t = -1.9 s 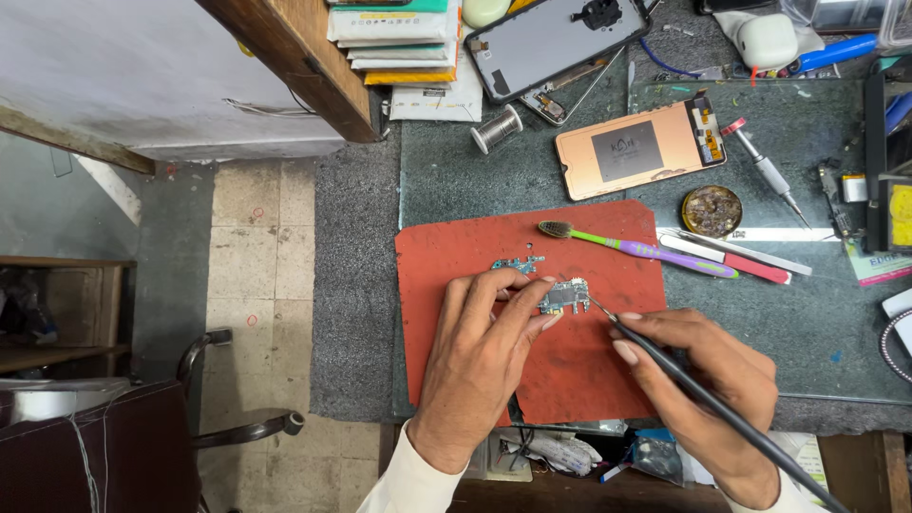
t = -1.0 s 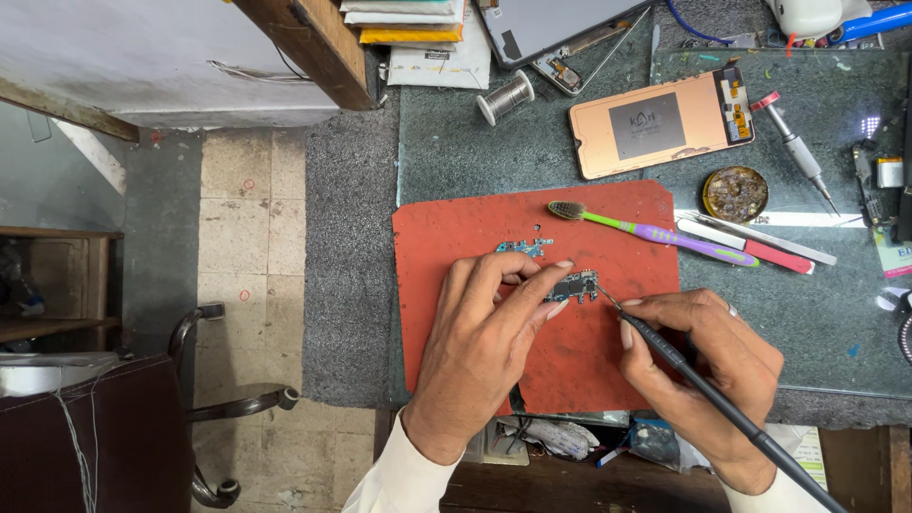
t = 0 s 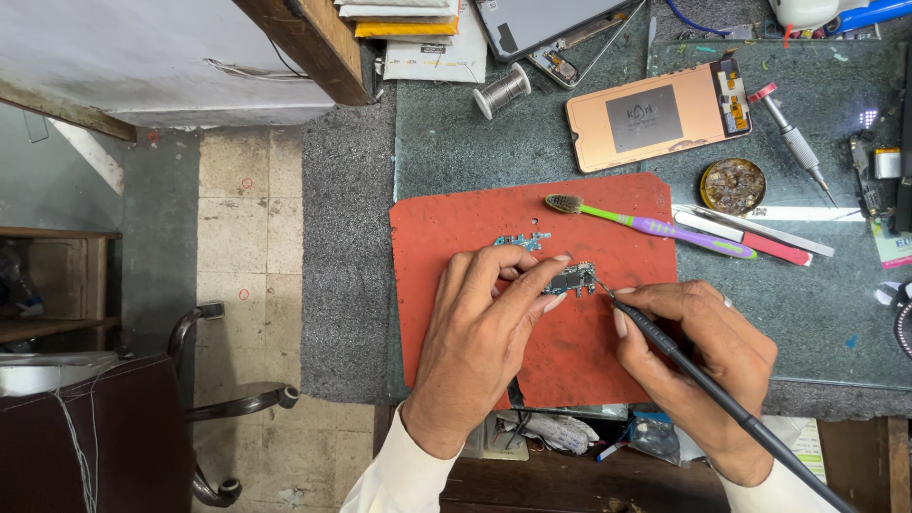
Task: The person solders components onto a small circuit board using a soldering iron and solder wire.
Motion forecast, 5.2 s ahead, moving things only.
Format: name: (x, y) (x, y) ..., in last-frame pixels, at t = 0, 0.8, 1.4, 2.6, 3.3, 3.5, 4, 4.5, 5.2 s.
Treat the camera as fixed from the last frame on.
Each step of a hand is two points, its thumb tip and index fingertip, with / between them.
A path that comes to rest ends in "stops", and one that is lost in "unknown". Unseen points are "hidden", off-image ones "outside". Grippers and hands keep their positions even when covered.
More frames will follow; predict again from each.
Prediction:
black soldering iron: (683, 361) (682, 363) (682, 364) (682, 362) (679, 360) (683, 362) (677, 360) (678, 362) (753, 371)
left hand: (551, 307)/(565, 256) (552, 307)/(566, 254) (551, 306)/(566, 257) (552, 309)/(566, 260) (550, 309)/(567, 260) (551, 310)/(567, 261) (554, 309)/(566, 261) (552, 309)/(569, 260) (571, 300)/(577, 250)
right hand: (621, 315)/(634, 299) (622, 318)/(633, 299) (621, 318)/(632, 301) (626, 319)/(634, 303) (621, 319)/(633, 302) (627, 318)/(636, 302) (621, 321)/(631, 301) (622, 320)/(630, 300) (703, 310)/(714, 294)

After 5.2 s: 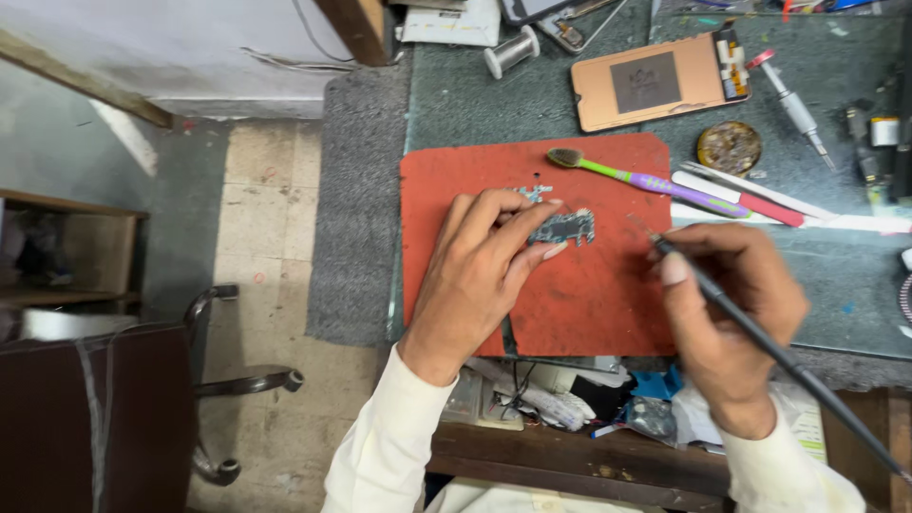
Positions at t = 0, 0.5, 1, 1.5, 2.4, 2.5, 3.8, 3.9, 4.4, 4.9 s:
black soldering iron: (727, 308) (817, 251) (778, 237) (808, 269) (671, 319) (671, 318) (663, 320) stops
left hand: (554, 253)/(556, 202) (564, 260)/(564, 213) (567, 265)/(560, 217) (559, 264)/(556, 222) stops
right hand: (678, 255)/(687, 240) (777, 196)/(785, 169) (740, 194)/(741, 171) (781, 219)/(771, 194) (610, 276)/(625, 262) (609, 276)/(625, 262) (604, 276)/(615, 260) stops

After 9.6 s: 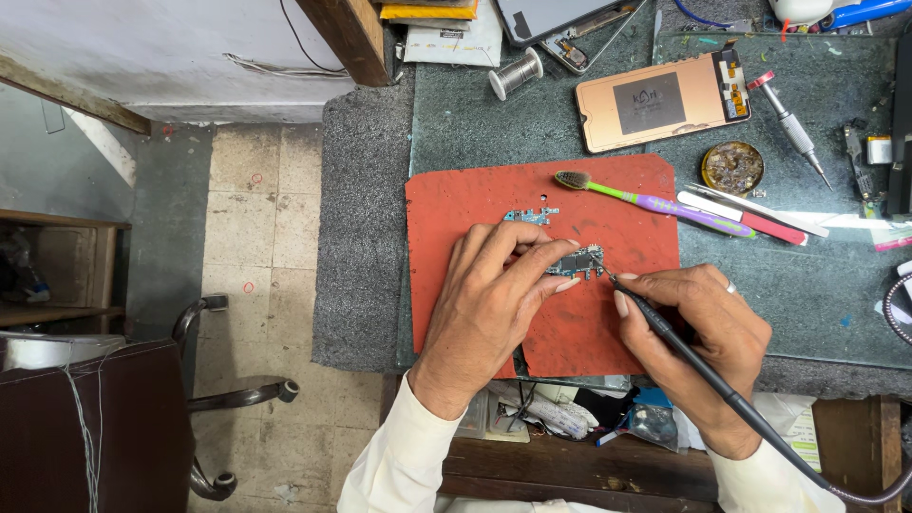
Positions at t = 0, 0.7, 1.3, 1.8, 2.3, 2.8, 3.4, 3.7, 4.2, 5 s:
black soldering iron: (680, 346) (680, 345) (682, 345) (685, 344) (683, 347) (691, 344) (690, 343) (669, 347) (702, 345) (701, 369)
right hand: (623, 298)/(633, 284) (622, 297)/(632, 283) (624, 293)/(636, 283) (626, 295)/(639, 287) (624, 297)/(637, 285) (639, 288)/(654, 277) (646, 280)/(642, 252) (631, 285)/(618, 255) (666, 296)/(672, 248) (662, 304)/(676, 283)

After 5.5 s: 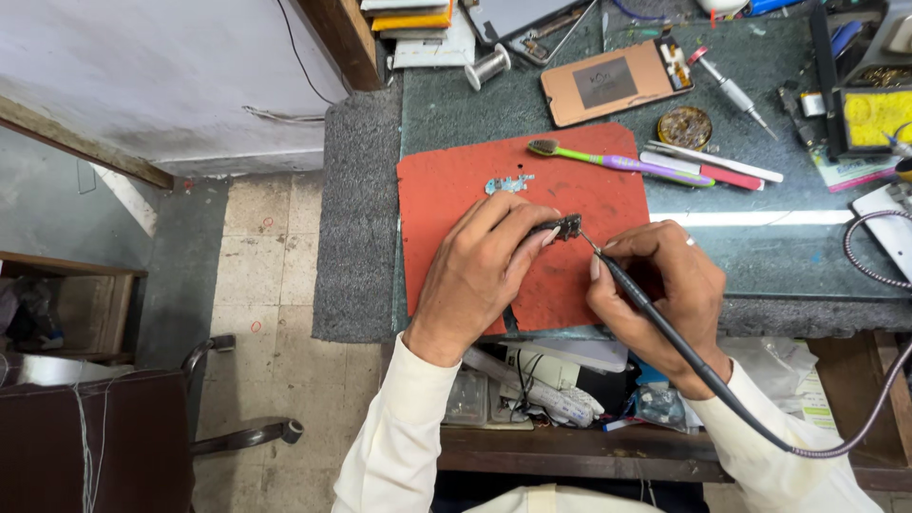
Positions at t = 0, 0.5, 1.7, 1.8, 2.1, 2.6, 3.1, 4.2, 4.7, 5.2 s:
small dark circuit board: (554, 228) (547, 229) (547, 204) stops
black soldering iron: (657, 319) (642, 312) (622, 270) stops
left hand: (549, 240)/(550, 219) (547, 238)/(542, 214) (546, 208)/(537, 201) (546, 210)/(538, 204) (548, 211)/(537, 205) stops
right hand: (597, 265)/(619, 253) (590, 265)/(612, 254) (582, 241)/(607, 236) (582, 239)/(606, 234) (581, 238)/(604, 234) (580, 242)/(605, 237) (580, 244)/(605, 239) stops

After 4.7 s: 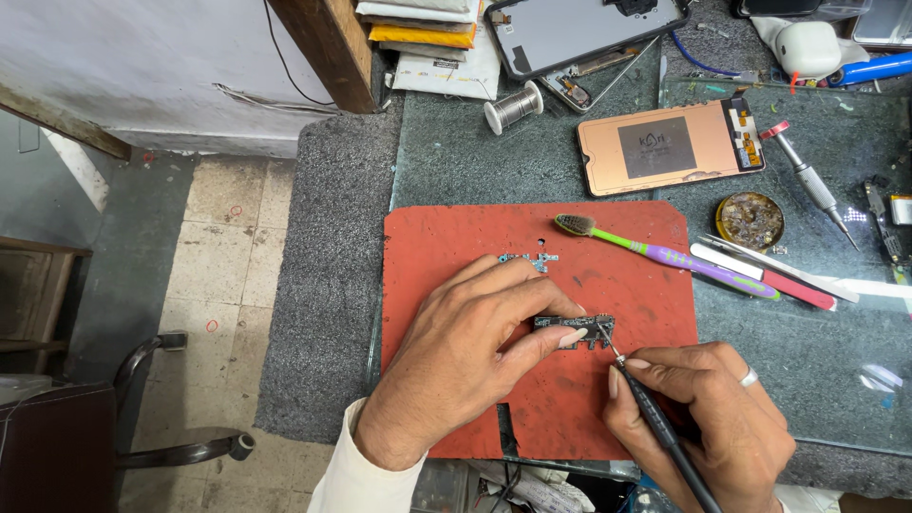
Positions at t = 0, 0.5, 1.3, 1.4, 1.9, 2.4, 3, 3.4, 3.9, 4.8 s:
black soldering iron: (658, 422) (663, 424) (679, 435) (684, 442) (664, 450) stops
right hand: (609, 374)/(641, 370) (611, 378)/(643, 371) (633, 373)/(667, 378) (640, 376)/(672, 382) (619, 389)/(646, 400) (607, 387)/(635, 384) stops

